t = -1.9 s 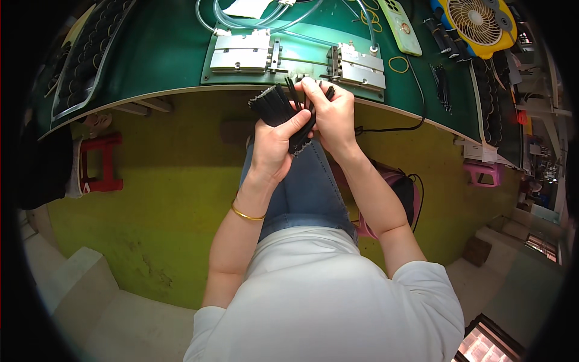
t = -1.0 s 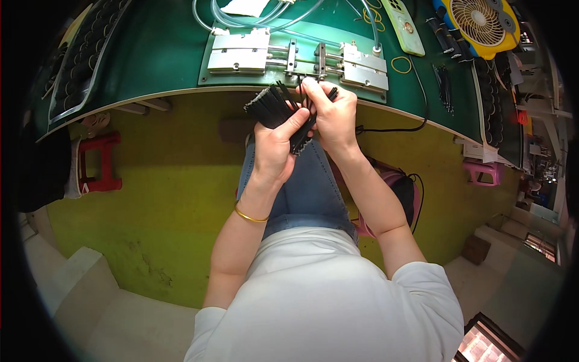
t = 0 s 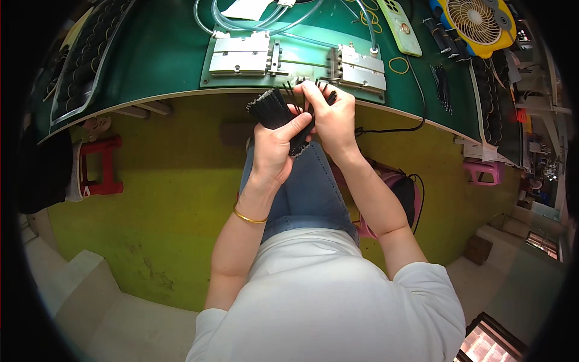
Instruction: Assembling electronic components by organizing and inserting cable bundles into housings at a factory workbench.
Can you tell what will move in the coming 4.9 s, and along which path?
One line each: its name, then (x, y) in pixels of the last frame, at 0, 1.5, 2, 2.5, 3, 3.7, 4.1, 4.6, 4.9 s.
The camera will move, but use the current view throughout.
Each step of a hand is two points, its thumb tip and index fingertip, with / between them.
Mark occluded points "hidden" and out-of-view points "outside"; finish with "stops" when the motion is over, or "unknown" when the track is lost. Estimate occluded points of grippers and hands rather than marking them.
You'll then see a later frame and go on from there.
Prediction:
right hand: (307, 84)/(298, 93) (307, 86)/(298, 96) (304, 88)/(295, 97) (307, 84)/(298, 96) (300, 91)/(299, 107) (305, 84)/(297, 91) (306, 85)/(299, 94) stops

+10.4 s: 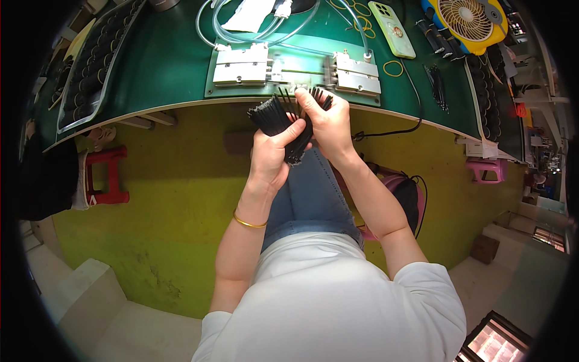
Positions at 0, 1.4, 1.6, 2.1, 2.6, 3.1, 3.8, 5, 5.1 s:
bundle of short black cables: (280, 122) (281, 125) (282, 125) (283, 124) (284, 125) (282, 125) (281, 125) (285, 138) (285, 134)
left hand: (301, 122)/(299, 120) (300, 124)/(297, 122) (302, 125)/(297, 123) (304, 124)/(299, 122) (304, 126)/(299, 124) (305, 126)/(300, 127) (301, 124)/(303, 118) (302, 138)/(301, 133) (302, 134)/(301, 129)
right hand: (303, 92)/(296, 102) (300, 94)/(296, 101) (303, 93)/(296, 100) (304, 92)/(298, 100) (304, 93)/(299, 104) (303, 92)/(296, 98) (301, 86)/(303, 104) (303, 107)/(295, 112) (303, 102)/(293, 107)

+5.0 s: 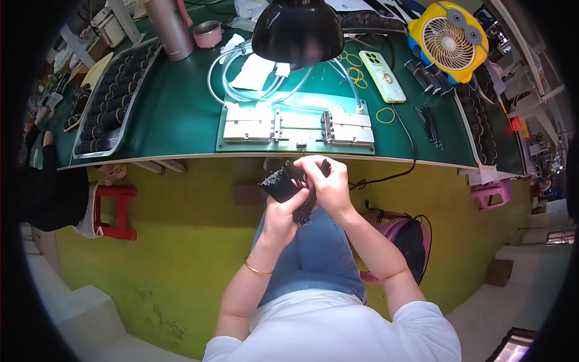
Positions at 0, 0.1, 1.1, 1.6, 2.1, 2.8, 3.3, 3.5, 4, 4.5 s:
bundle of short black cables: (290, 190) (290, 187) (289, 183) (291, 183) (301, 184) (299, 184) (287, 181) (293, 181) (303, 195) (298, 193)
left hand: (306, 190)/(305, 185) (306, 186)/(305, 182) (308, 182)/(305, 178) (310, 182)/(306, 178) (319, 181)/(314, 176) (315, 179)/(313, 176) (308, 180)/(305, 175) (311, 181)/(308, 176) (318, 194)/(315, 189) (315, 193)/(313, 188)
right hand: (305, 162)/(299, 166) (305, 157)/(297, 162) (306, 150)/(301, 160) (309, 151)/(302, 158) (319, 150)/(314, 158) (314, 150)/(309, 157) (307, 149)/(301, 155) (307, 151)/(300, 157) (316, 169)/(310, 174) (312, 166)/(307, 172)

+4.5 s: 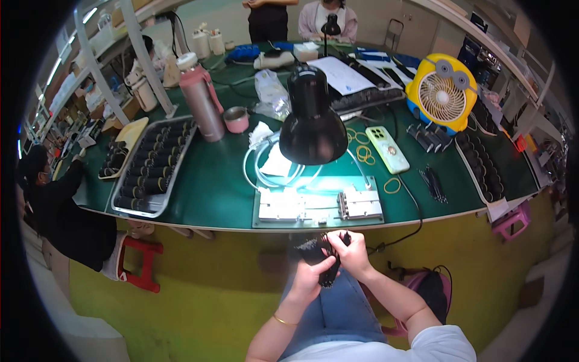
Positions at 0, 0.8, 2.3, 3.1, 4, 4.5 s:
bundle of short black cables: (319, 257) (323, 274) (293, 295) hidden hidden (336, 341)
left hand: (333, 256)/(332, 252) (336, 273)/(334, 267) (307, 288)/(314, 287) (443, 361)/(441, 349) outside (352, 360)/(366, 352)
right hand: (330, 235)/(326, 240) (333, 250)/(328, 255) (429, 172)/(430, 162) (334, 307)/(330, 314) (338, 294)/(331, 299) (362, 341)/(332, 335)

